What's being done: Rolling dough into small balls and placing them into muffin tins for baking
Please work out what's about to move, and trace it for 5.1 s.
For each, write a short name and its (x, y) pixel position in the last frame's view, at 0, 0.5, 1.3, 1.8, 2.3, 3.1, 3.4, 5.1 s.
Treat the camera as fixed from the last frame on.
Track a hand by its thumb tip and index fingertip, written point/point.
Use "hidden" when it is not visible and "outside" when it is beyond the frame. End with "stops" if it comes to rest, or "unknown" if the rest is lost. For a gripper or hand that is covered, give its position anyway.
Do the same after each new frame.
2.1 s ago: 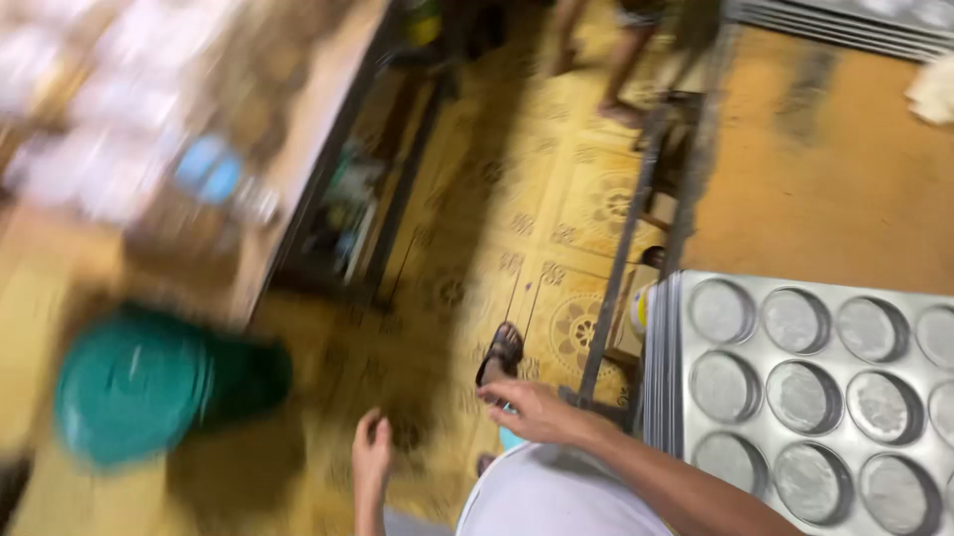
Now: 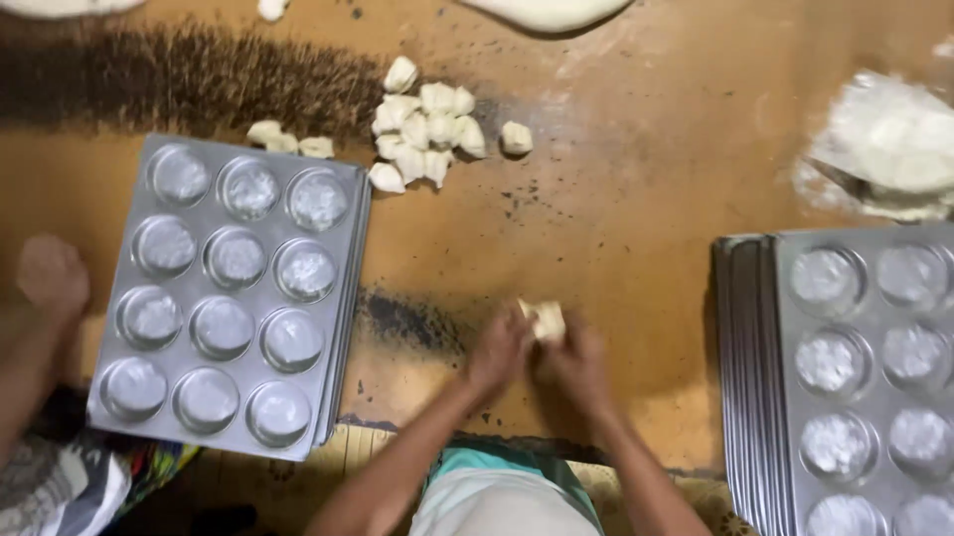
small dough ball: (529, 317) hidden hidden hidden hidden hidden (609, 250) (837, 287)
small dough ball: (550, 322) hidden hidden hidden hidden hidden (683, 314) (926, 278)
left hand: (515, 318)/(532, 314) (529, 362)/(514, 334) (519, 318)/(507, 301) (516, 306)/(510, 285) (548, 234)/(542, 218) (596, 212)/(591, 199) (632, 261)/(626, 239) (483, 381)/(477, 356)
right hand: (562, 337)/(567, 320) (656, 393)/(659, 382) (626, 341)/(629, 332) (636, 324)/(636, 318) (636, 234)/(637, 234) (634, 223)/(636, 217) (737, 308)/(737, 289) (656, 437)/(658, 422)

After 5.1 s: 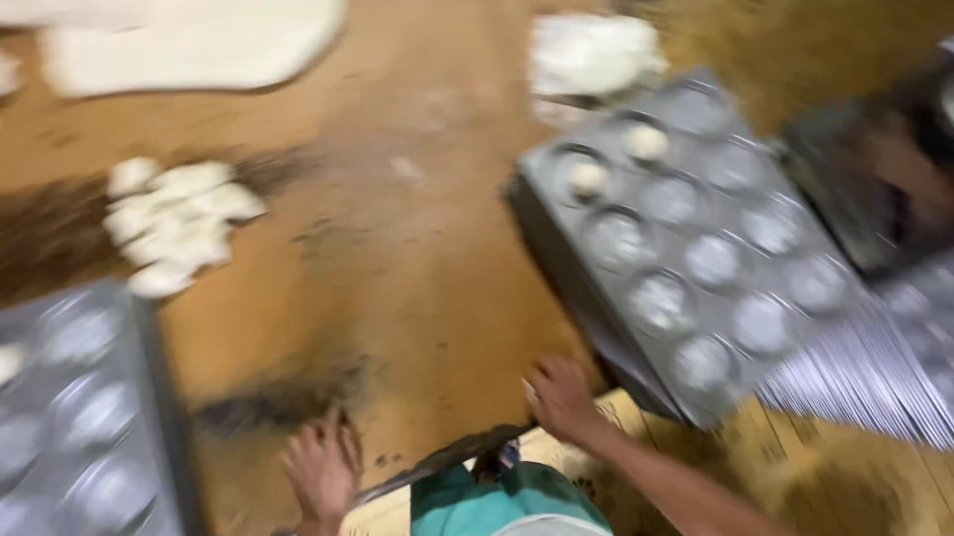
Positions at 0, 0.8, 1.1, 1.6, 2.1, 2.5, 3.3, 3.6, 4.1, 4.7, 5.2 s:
small dough ball: hidden hidden hidden hidden hidden (492, 247) (630, 241) stops
small dough ball: (529, 389) hidden hidden hidden hidden (603, 205) hidden hidden hidden hidden (696, 108)
left hand: (347, 434)/(332, 412) (341, 335)/(323, 328) (331, 328)/(316, 317) (335, 257)/(325, 248) (361, 251)/(353, 250) (511, 242)/(499, 229) (217, 256)/(183, 254) (202, 266)/(181, 252) (341, 466)/(330, 441) (340, 395)/(320, 372) (362, 342)/(336, 331)
right hand: (525, 391)/(520, 376) (476, 298)/(475, 300) (457, 292)/(462, 296) (428, 220)/(426, 217) (423, 224)/(420, 216) (601, 224)/(593, 203) (429, 292)/(421, 259) (400, 287)/(395, 256) (504, 393)/(504, 386) (476, 335)/(478, 324) (468, 305)/(466, 301)

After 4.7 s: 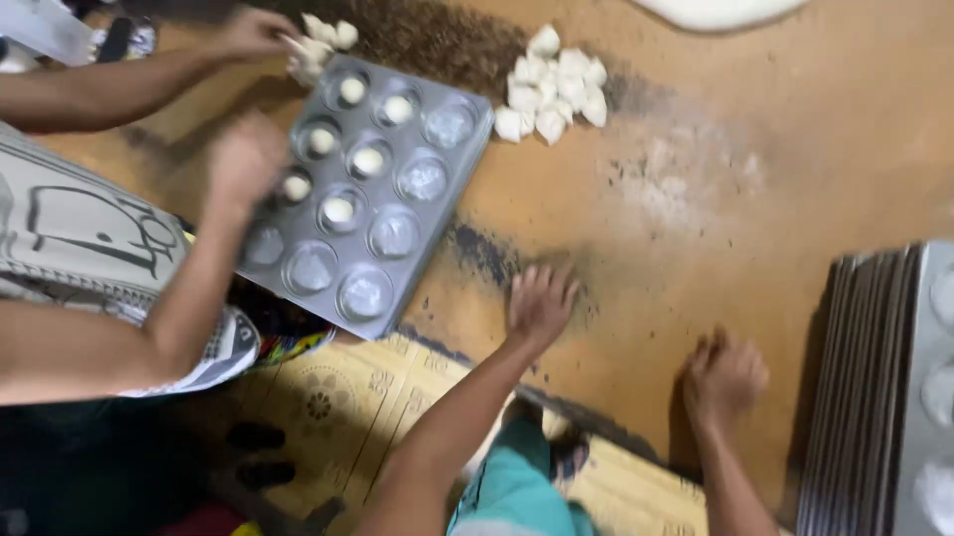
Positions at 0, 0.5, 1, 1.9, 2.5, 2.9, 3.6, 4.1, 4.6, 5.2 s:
left hand: (574, 287)/(573, 259) (614, 266)/(602, 242) (627, 234)/(624, 218) (697, 184)/(695, 174) outside (939, 360)/(948, 328) (596, 182)/(597, 174) (561, 314)/(556, 297) (603, 292)/(593, 270) (614, 256)/(605, 243)
right hand: (707, 342)/(715, 336) (721, 313)/(723, 310) (745, 262)/(747, 266) (747, 201)/(745, 197) outside outside (661, 270)/(684, 253) (702, 421)/(712, 412) (710, 346)/(716, 342) (737, 322)/(738, 320)

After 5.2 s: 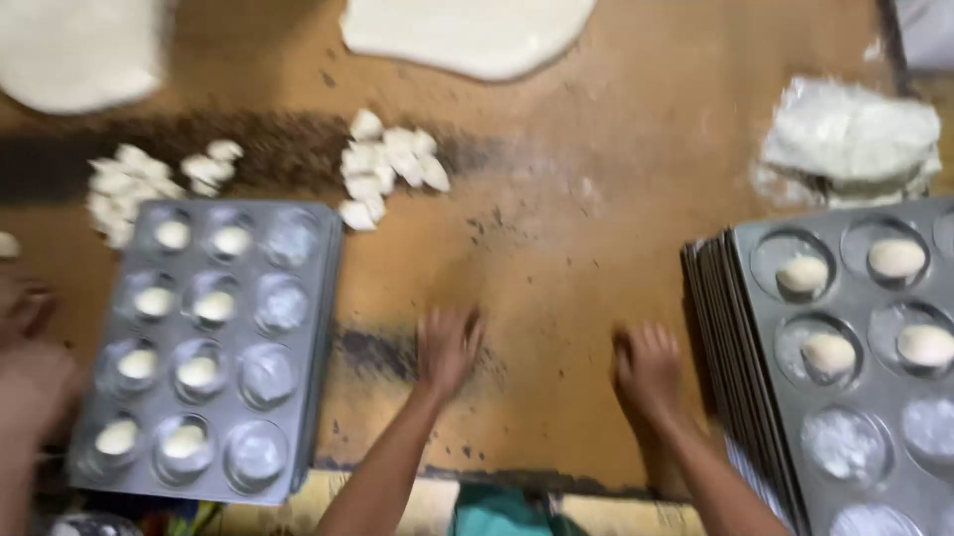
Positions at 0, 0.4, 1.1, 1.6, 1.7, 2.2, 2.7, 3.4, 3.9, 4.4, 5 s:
small dough ball: hidden hidden hidden (551, 298) (661, 356) (873, 465) stops
small dough ball: hidden hidden hidden (689, 353) (792, 403) outside stops
left hand: (485, 322)/(475, 309) (500, 283)/(493, 271) (528, 244)/(523, 234) (591, 310)/(584, 291) (716, 375)/(711, 348) (688, 395)/(686, 376) (370, 212)/(351, 185) (480, 425)/(487, 395) (479, 421)/(479, 393) (478, 342)/(466, 328) (496, 315)/(481, 292)
right hand: (619, 340)/(619, 338) (612, 287)/(611, 286) (604, 253)/(608, 245) (737, 353)/(731, 336) (854, 423)/(853, 393) (859, 444)/(835, 419) (567, 316)/(573, 286) (579, 416)/(576, 400) (607, 434)/(607, 425) (620, 361)/(618, 355) (605, 328)/(604, 320)

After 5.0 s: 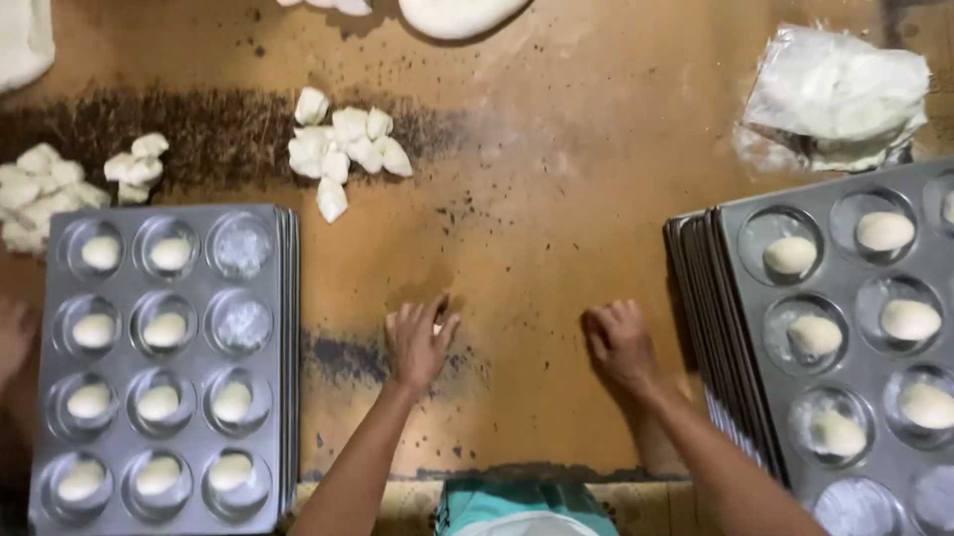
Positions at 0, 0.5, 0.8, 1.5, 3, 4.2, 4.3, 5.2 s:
small dough ball: hidden hidden hidden (740, 413) (860, 521) stops
small dough ball: hidden hidden hidden (891, 371) outside stops
small dough ball: hidden hidden hidden hidden (474, 444) (458, 368) (456, 362) hidden
left hand: (469, 308)/(452, 284) (480, 224)/(469, 204) (481, 226)/(478, 214) (817, 443)/(804, 411) (483, 441)/(486, 422) (486, 324)/(470, 323) (487, 342)/(472, 327) (508, 236)/(501, 222)
right hand: (582, 311)/(581, 304) (577, 235)/(575, 231) (573, 236)/(573, 229) outside (529, 399)/(526, 389) (629, 349)/(627, 343) (630, 369)/(629, 361) (592, 230)/(588, 231)

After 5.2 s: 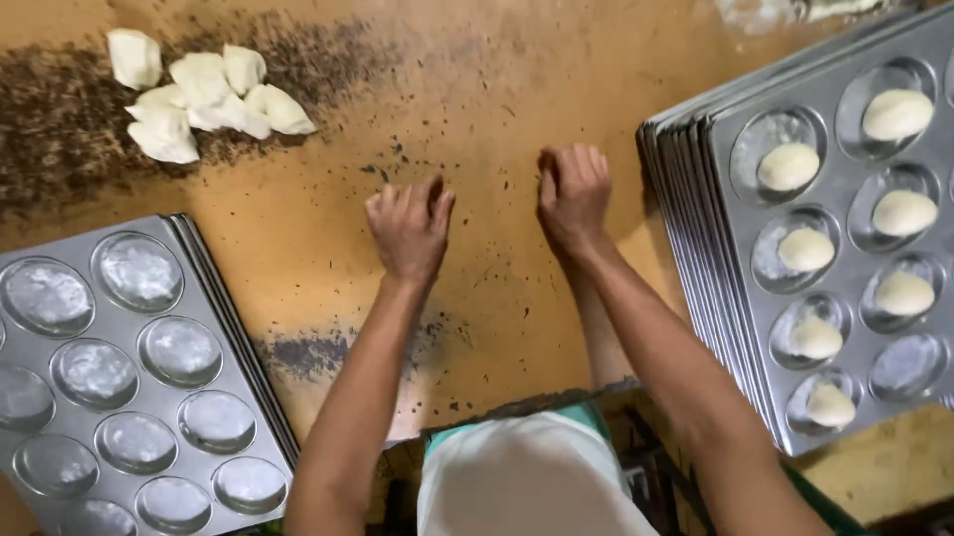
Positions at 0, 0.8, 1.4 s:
small dough ball: (787, 165) (787, 165) (905, 230)
small dough ball: (896, 115) (896, 115) (941, 144)
small dough ball: (805, 249) (805, 249) (852, 281)
small dough ball: (815, 338) (815, 338) (855, 359)
small dough ball: hidden (540, 293) outside
small dough ball: hidden (717, 336) outside
left hand: (453, 199)/(441, 183) (557, 299)/(542, 274) outside
right hand: (549, 169)/(545, 172) (731, 335)/(726, 312) outside

